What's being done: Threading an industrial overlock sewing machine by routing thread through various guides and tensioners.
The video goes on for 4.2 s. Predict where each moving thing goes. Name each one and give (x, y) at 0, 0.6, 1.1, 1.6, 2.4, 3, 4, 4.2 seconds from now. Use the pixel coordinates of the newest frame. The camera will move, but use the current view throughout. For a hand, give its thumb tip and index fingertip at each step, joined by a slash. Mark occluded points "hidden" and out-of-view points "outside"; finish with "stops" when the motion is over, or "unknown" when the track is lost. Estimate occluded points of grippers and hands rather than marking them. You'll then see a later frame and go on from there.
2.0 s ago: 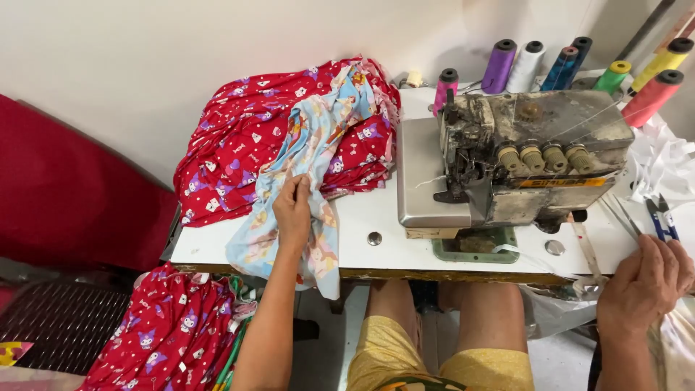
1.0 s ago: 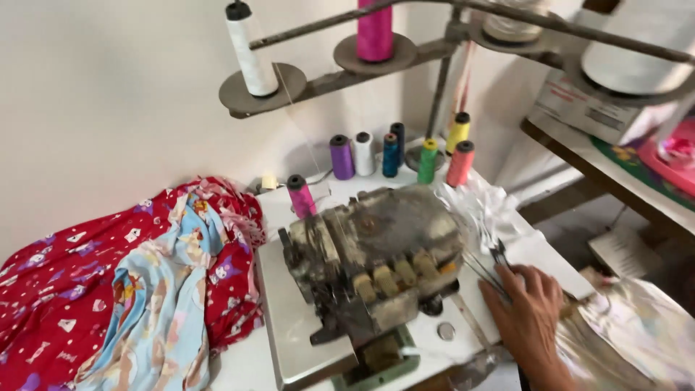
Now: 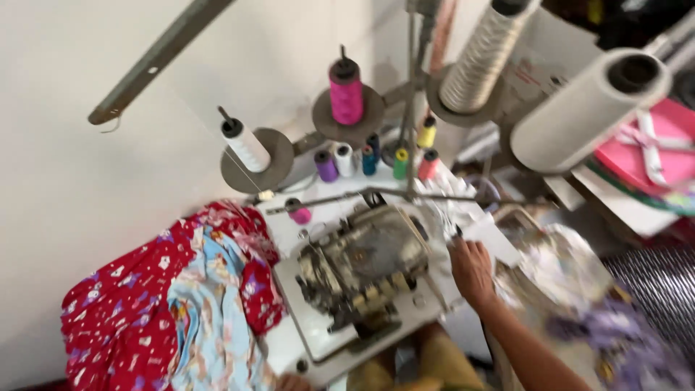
large magenta thread spool: (345, 93) (345, 93) (345, 93) (345, 93) (345, 93) (342, 83) (360, 155) (397, 159)
blue and black thread snips: (458, 236) (459, 236) (467, 247) (454, 212) (345, 101) (352, 85) hidden hidden
pink thread strand: (335, 2) (335, 2) (335, 2) (335, 2) (297, 61) (297, 75) (282, 71) (285, 77)
left hand: (308, 390)/(314, 385) outside (225, 231)/(236, 204) (309, 74)/(272, 13) (254, 24)/(280, 27) (251, 37)/(273, 37) (249, 36)/(262, 31) (258, 41)/(268, 36)
right hand: (452, 244)/(454, 238) (465, 245)/(477, 250) (474, 266)/(483, 262) (444, 214)/(441, 211) (342, 86)/(352, 90) (304, 52)/(352, 19) (360, 163)/(373, 139) (400, 161)/(416, 132)

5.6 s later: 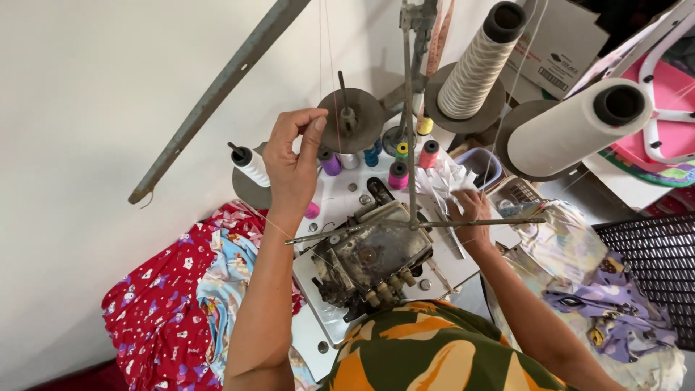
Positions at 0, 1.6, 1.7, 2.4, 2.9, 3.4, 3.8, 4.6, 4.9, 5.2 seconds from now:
pink thread strand: (321, 106) (267, 94) (262, 97) (246, 103) (262, 101) (273, 105) (313, 87) (317, 65) (322, 93) (325, 107)
left hand: (320, 115)/(325, 110) (260, 101)/(271, 97) (255, 104)/(267, 99) (241, 106)/(254, 100) (249, 108)/(267, 102) (264, 110)/(274, 105) (284, 105)/(295, 106) (289, 133)/(281, 93) (292, 146)/(286, 105) (291, 148)/(286, 119)

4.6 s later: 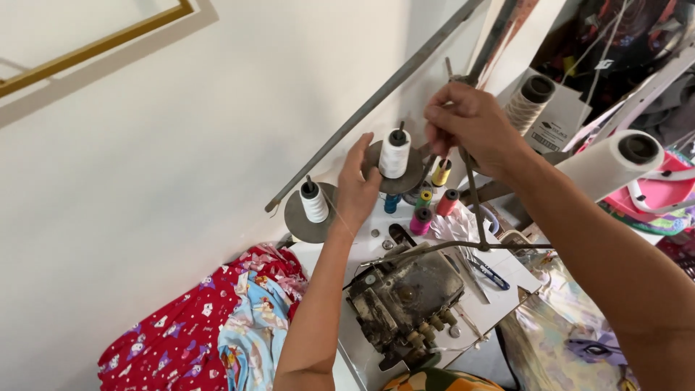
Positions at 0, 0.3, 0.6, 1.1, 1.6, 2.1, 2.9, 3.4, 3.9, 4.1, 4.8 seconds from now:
pink thread strand: (427, 110) (432, 130) (443, 138) (448, 148) stops
left hand: (371, 169)/(369, 136) (374, 180)/(371, 146) (367, 184)/(364, 158) (383, 187)/(375, 158) (373, 182)/(363, 151) (371, 182)/(365, 141) (366, 178)/(367, 148) (373, 180)/(373, 157) (369, 172)/(375, 179) (365, 180)/(370, 186) (369, 173)/(372, 184)
right hand: (428, 112)/(427, 114) (436, 132)/(435, 128) (453, 141)/(448, 142) (455, 153)/(452, 152) stops

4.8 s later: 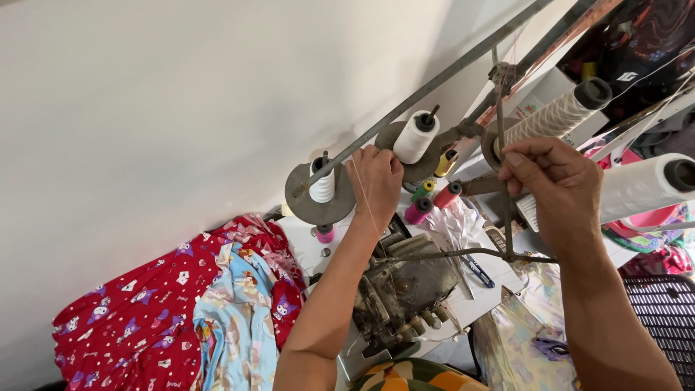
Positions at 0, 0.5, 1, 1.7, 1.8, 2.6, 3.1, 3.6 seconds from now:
pink thread strand: (504, 150) (503, 151) (499, 152) (502, 152) (504, 152) (518, 152) (423, 171) (632, 119)
left hand: (389, 161)/(391, 174) (396, 168)/(393, 145) (399, 172)/(389, 135) (401, 167)/(396, 172) (395, 165)/(397, 174) (399, 154)/(398, 157) (442, 206)/(440, 208) (383, 299)/(397, 291)
right hand: (511, 158)/(505, 153) (510, 157)/(503, 153) (505, 156)/(499, 152) (509, 157)/(504, 152) (509, 157)/(505, 152) (527, 154)/(521, 153) (443, 158)/(446, 159) (634, 127)/(634, 127)

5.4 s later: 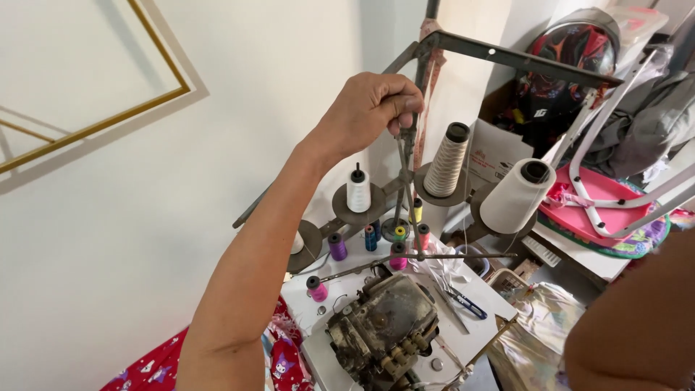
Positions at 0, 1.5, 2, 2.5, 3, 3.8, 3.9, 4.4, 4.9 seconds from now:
pink thread strand: (419, 104) (423, 94) (414, 95) (405, 104) (408, 118) (418, 136) stops
left hand: (412, 99)/(420, 116) (421, 106)/(428, 99) (408, 90)/(408, 102) (404, 97)/(400, 116) (400, 107)/(388, 126) (401, 119)/(398, 136) (400, 120)/(398, 136) (415, 126)/(410, 140) (411, 128)/(404, 141)
right hand: (687, 73)/(661, 82) (425, 82)/(426, 94) (411, 99)/(412, 115) (403, 108)/(406, 96) (413, 134)/(416, 128) (434, 159)/(431, 154) (427, 151)/(428, 139) (431, 137)/(422, 145) (430, 130)/(424, 133)

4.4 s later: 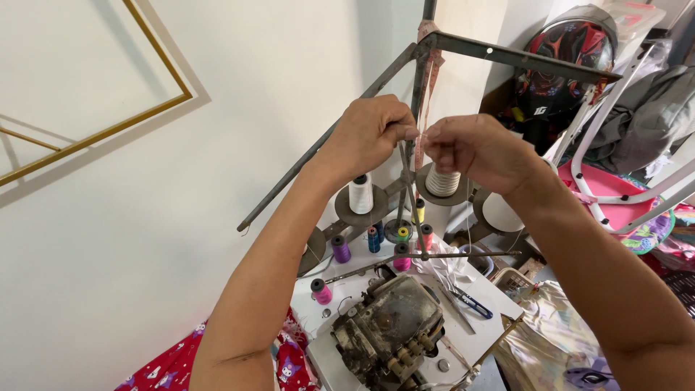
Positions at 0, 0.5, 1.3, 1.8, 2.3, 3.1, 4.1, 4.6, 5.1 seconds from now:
blue and black thread snips: (472, 303) (472, 303) (472, 303) (472, 303) (472, 303) (472, 303) (474, 291) (479, 269) (496, 197)
pink thread strand: (420, 134) (420, 133) (416, 138) (418, 141) (434, 148) (484, 150) (462, 142) (444, 142) (432, 176)
left hand: (416, 125)/(412, 138) (412, 126)/(406, 140) (394, 121)/(388, 136) (401, 122)/(404, 131) (367, 130)/(391, 135) (467, 149)/(473, 148) (438, 142)/(464, 141) (437, 145)/(456, 128) (432, 165)/(440, 140)
right hand: (433, 135)/(425, 143) (431, 128)/(426, 131) (431, 149)/(428, 147) (438, 156)/(430, 150) (481, 168)/(466, 167) (505, 147)/(496, 146) (480, 303)/(483, 302) (557, 261)/(579, 251) (440, 206)/(442, 204)

